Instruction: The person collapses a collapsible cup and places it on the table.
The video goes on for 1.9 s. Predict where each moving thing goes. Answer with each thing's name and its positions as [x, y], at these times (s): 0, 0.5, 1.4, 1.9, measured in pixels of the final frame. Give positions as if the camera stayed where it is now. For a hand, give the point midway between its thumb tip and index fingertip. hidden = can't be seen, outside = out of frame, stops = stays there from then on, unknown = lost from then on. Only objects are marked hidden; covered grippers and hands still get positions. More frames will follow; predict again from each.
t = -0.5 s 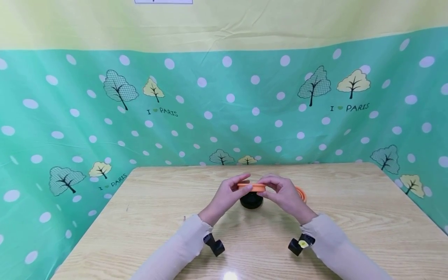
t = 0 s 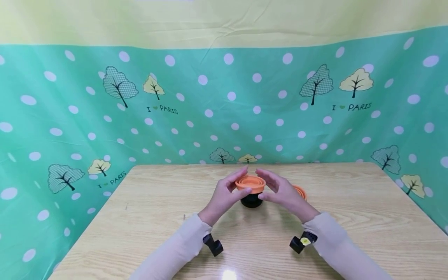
orange collapsible cup: [250, 184] [252, 186] [239, 189] [220, 190]
left hand: [247, 178] [248, 182] [239, 188] [221, 189]
right hand: [255, 183] [252, 186] [247, 190] [263, 190]

